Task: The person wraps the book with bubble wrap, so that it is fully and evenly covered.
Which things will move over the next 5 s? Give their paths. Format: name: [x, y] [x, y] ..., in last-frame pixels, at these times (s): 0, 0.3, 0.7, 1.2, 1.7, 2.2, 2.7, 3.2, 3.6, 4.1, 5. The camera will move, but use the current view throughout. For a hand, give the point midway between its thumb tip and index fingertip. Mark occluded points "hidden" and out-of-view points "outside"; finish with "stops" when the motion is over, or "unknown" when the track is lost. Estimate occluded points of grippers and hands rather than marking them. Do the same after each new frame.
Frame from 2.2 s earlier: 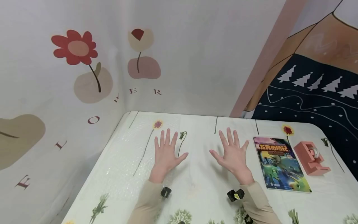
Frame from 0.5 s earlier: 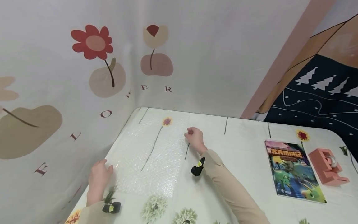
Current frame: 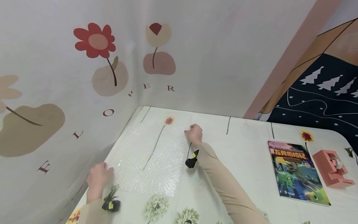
clear bubble wrap sheet: [153, 152] [152, 152] [152, 154] [161, 155] [173, 155] [189, 157] [203, 161] [214, 163] [220, 166] [223, 170] [225, 171]
left hand: [101, 168] [101, 168] [102, 168] [109, 161] [120, 154] [134, 149] [151, 145] [164, 145] [172, 149] [175, 151] [177, 153]
right hand: [183, 129] [180, 130] [182, 128] [196, 130] [212, 138] [231, 148] [249, 156] [263, 162] [272, 166] [273, 169] [273, 172]

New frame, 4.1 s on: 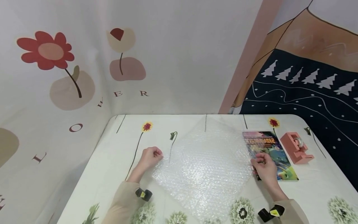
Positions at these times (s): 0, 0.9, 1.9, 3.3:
left hand: [156, 157] [159, 158] [162, 158] [243, 166]
right hand: [250, 158] [250, 161] [252, 156] [283, 162]

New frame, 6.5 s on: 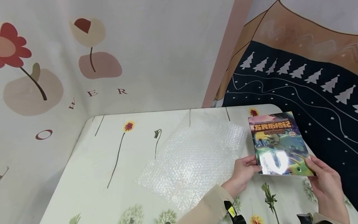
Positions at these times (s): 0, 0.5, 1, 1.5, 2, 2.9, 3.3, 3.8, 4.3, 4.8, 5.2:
colorful dinosaur book: [280, 143] [272, 141] [246, 136] [220, 139] [204, 148] [200, 156] stops
left hand: [257, 163] [248, 160] [223, 154] [198, 156] [182, 164] [177, 173] [178, 174] [177, 168] [186, 152] [186, 155] [186, 155]

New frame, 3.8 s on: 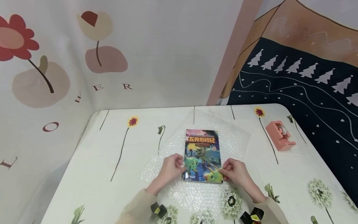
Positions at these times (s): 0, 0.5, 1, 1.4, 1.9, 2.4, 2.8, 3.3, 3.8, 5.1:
left hand: [180, 165] [189, 149] [189, 153] [189, 153] [189, 153] [189, 150] [189, 155] [189, 158] stops
right hand: [216, 171] [203, 199] [202, 216] [203, 215] [201, 191] [201, 169] [198, 163] [198, 161] [200, 157] [197, 113]

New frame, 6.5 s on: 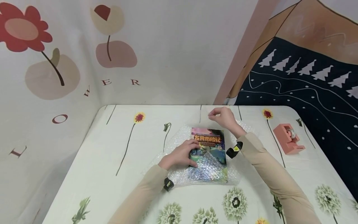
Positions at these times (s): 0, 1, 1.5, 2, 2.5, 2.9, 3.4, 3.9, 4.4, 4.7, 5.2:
right hand: [204, 117] [204, 145] [203, 147] [202, 152] [203, 153] [203, 152] [247, 127] [243, 131] [222, 130] [212, 130] [203, 132]

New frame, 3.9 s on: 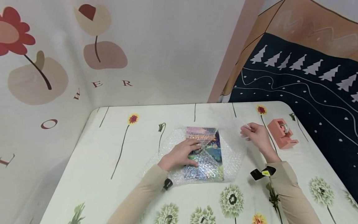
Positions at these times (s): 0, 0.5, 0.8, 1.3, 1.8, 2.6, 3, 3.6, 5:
left hand: [195, 156] [195, 156] [195, 156] [195, 156] [195, 156] [196, 157] [196, 157] [196, 157] [140, 165]
right hand: [237, 128] [216, 128] [206, 129] [197, 131] [195, 131] [199, 137] [202, 145] stops

